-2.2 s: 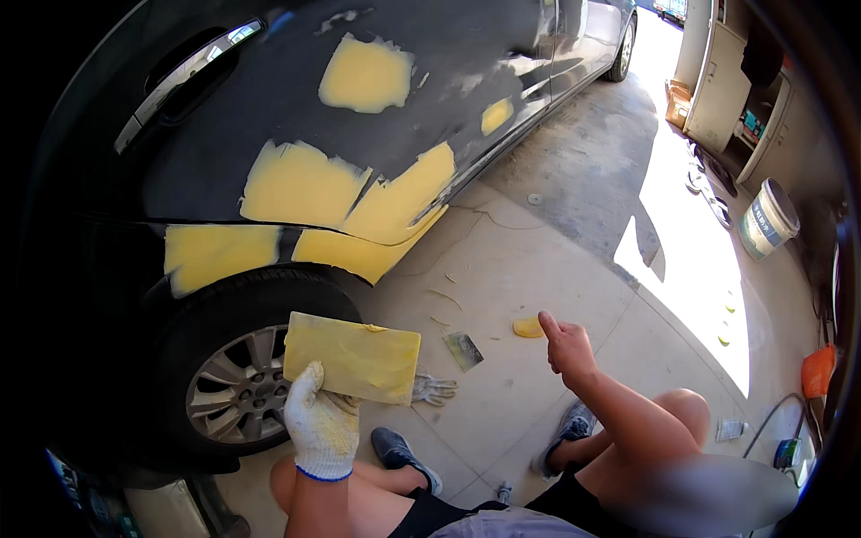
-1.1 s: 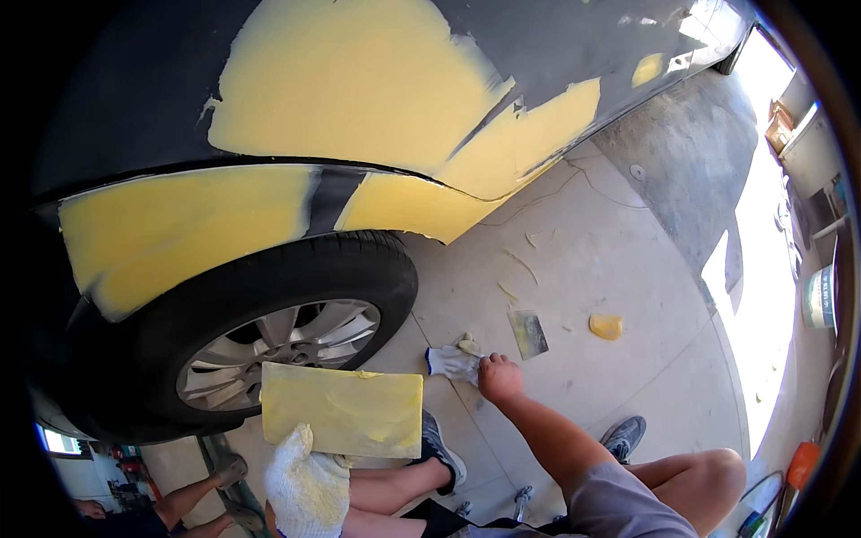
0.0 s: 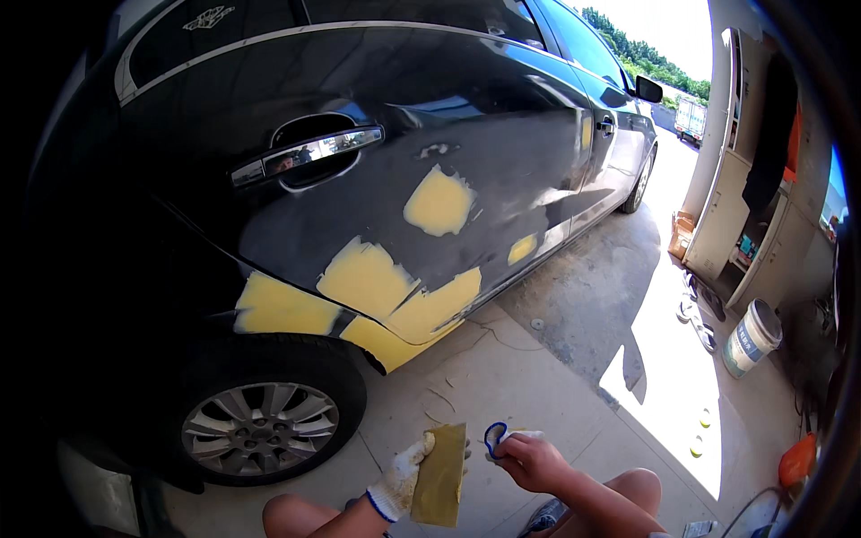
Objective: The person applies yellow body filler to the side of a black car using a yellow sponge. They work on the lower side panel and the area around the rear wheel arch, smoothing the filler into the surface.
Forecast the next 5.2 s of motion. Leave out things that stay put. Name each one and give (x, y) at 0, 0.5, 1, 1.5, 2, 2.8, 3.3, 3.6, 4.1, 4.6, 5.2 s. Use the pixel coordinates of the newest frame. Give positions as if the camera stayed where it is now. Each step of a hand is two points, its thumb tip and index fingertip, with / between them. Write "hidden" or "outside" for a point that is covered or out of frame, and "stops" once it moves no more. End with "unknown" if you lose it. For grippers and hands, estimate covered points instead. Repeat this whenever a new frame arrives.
yellow rectangular filler spreader: (439, 475) (439, 479) (433, 481) (413, 477) (450, 497) (461, 500) (468, 502) (480, 507) (484, 507) (490, 507) (495, 516)
white work glove with blue cuff: (509, 438) (465, 474) (464, 477) (452, 471) (471, 469) (474, 439) (473, 441) hidden hidden hidden hidden
left hand: (427, 435)/(458, 435) (433, 457)/(468, 464) (430, 455)/(454, 460) (406, 445)/(431, 447) (448, 466)/(472, 476) (458, 466)/(480, 472) (462, 463)/(480, 471) (481, 472)/(496, 478) (487, 471)/(499, 477) (496, 471)/(509, 476) (499, 477)/(509, 488)
right hand: (499, 462)/(500, 456) (481, 490)/(477, 486) (481, 489)/(470, 486) (481, 489)/(473, 482) (474, 470)/(468, 475) (479, 442)/(466, 430) (466, 455)/(461, 436) (484, 416)/(465, 425) (482, 397)/(470, 395) (490, 397)/(481, 380) (474, 403)/(450, 408)

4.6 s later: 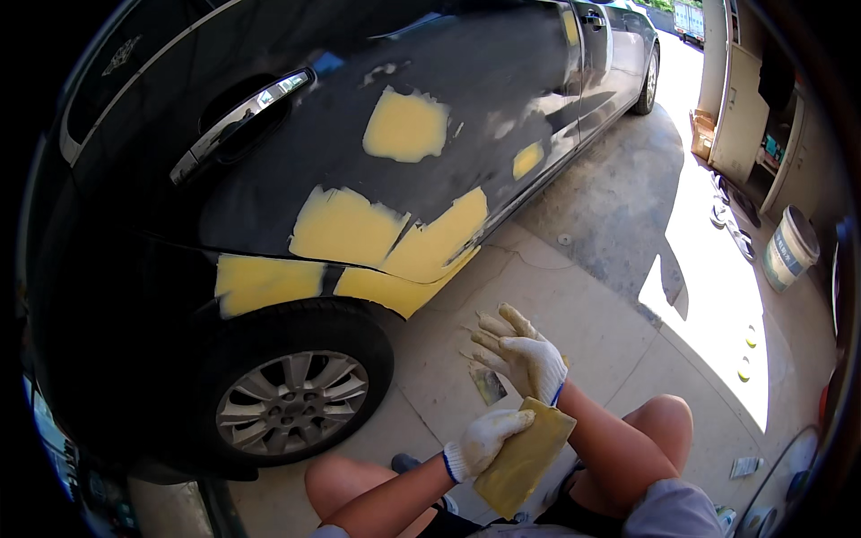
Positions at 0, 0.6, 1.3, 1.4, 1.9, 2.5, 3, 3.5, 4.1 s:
yellow rectangular filler spreader: (525, 457) (530, 467) (460, 367) (461, 363) (463, 374) (465, 385) (452, 376) (433, 405) (466, 394)
left hand: (528, 415)/(544, 420) (532, 422)/(547, 432) (417, 365)/(440, 354) (421, 363)/(438, 353) (533, 416)/(532, 401) (542, 437)/(541, 439) (451, 395)/(462, 391) (435, 410)/(440, 412) (464, 401)/(473, 401)
right hand: (513, 329)/(506, 309) (499, 337)/(478, 344) (480, 401)/(467, 406) (481, 394)/(470, 404) (494, 426)/(494, 418) (482, 401)/(483, 402) (499, 378)/(480, 386) (503, 396)/(501, 386) (501, 401)/(504, 379)

